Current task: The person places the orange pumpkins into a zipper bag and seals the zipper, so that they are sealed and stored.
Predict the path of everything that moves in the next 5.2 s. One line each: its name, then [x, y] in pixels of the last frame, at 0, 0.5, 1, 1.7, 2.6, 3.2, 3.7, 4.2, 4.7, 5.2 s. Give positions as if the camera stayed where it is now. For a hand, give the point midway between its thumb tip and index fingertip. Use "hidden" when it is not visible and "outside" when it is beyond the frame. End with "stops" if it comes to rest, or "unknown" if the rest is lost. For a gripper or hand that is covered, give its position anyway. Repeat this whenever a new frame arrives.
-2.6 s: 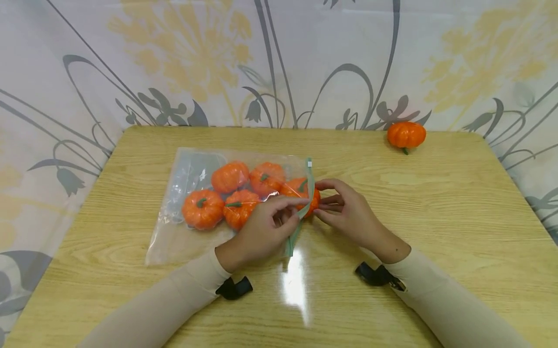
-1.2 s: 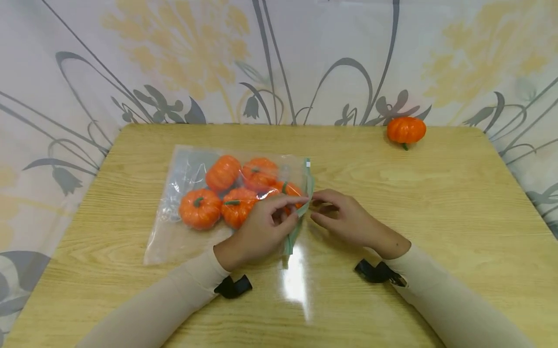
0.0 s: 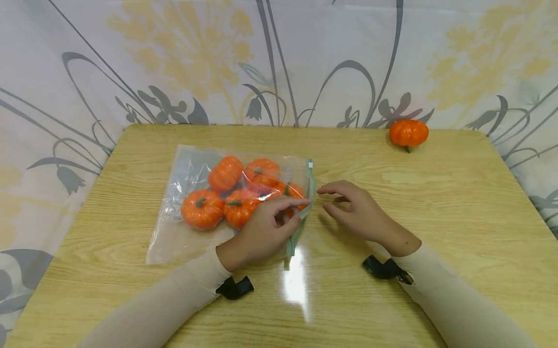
small orange pumpkin: [409, 133] [409, 133] [409, 133] [409, 133] [406, 133] [406, 132] [407, 135] [402, 138] [390, 142] [373, 153]
right hand: [323, 200] [336, 185] [359, 167] [378, 154] [394, 136] [399, 133] [400, 134] [399, 138] [389, 143] [375, 156]

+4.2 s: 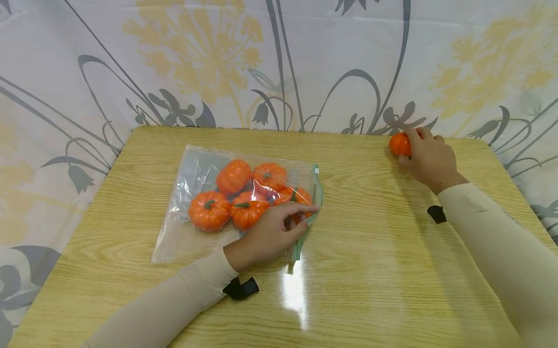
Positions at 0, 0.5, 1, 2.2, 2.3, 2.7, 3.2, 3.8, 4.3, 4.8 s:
small orange pumpkin: [406, 145] [395, 148] [379, 159] [347, 183] [346, 183] [346, 185] [345, 188] [343, 195] [340, 200] [338, 204]
right hand: [403, 145] [394, 150] [379, 162] [349, 185] [349, 185] [349, 185] [349, 184] [347, 187] [345, 190] [342, 191]

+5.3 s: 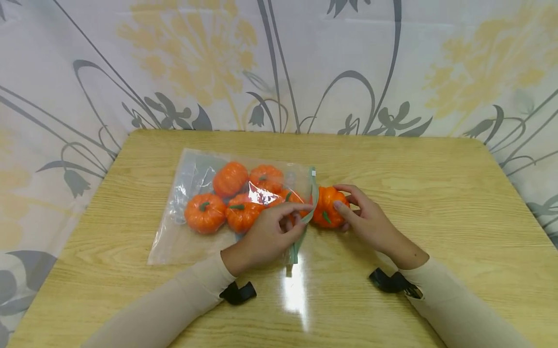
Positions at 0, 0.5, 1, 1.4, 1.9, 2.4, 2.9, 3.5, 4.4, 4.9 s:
small orange pumpkin: [329, 208] [326, 210] [323, 210] [320, 209] [318, 210] [316, 210] [315, 209] [314, 208] stops
left hand: [312, 216] [312, 218] [313, 219] [313, 219] [314, 220] [316, 222] [317, 225] [320, 226] [320, 229] [320, 231]
right hand: [334, 194] [331, 199] [329, 204] [327, 204] [325, 205] [323, 208] [322, 209] [323, 208] [324, 204] [322, 210]

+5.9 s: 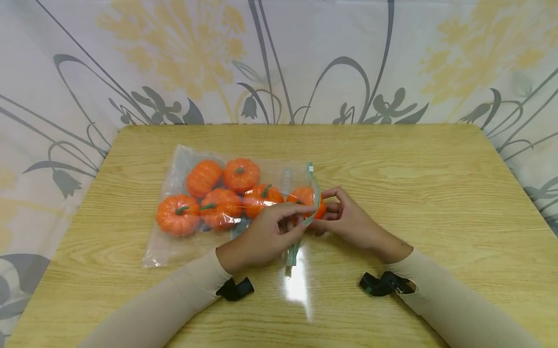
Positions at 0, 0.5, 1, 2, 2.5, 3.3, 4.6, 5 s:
small orange pumpkin: [306, 206] [304, 214] [307, 214] [301, 214] [305, 205] [295, 210] [308, 207] [308, 207]
right hand: [317, 209] [314, 214] [313, 213] [306, 216] [315, 208] [310, 215] [319, 214] [324, 206]

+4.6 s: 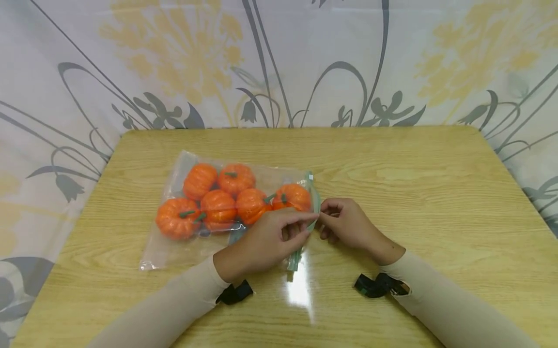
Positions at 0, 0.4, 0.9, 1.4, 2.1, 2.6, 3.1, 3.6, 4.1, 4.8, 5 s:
left hand: [318, 225] [312, 218] [301, 173] [312, 152] [308, 166] [308, 167] [307, 165] [306, 164] [303, 155] [298, 150] [297, 148]
right hand: [318, 216] [323, 208] [321, 184] [315, 176] [312, 178] [311, 174] [310, 177] [310, 179] [309, 182] [306, 190] [307, 192]

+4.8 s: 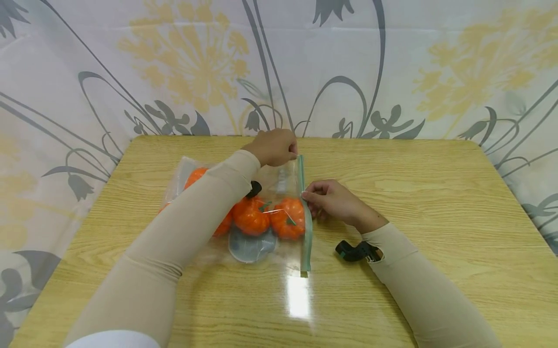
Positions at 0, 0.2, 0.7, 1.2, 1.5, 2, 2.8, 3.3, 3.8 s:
clear zipper bag with green seal: [239, 214] [239, 213] [238, 211] [237, 210] [236, 209] [236, 210] [232, 204] [235, 196] [235, 197]
left hand: [298, 159] [297, 157] [295, 154] [293, 151] [292, 150] [292, 150] [284, 142] [294, 137] [295, 138]
right hand: [305, 198] [305, 200] [305, 204] [306, 208] [306, 210] [307, 216] [310, 235] [310, 241] [309, 241]

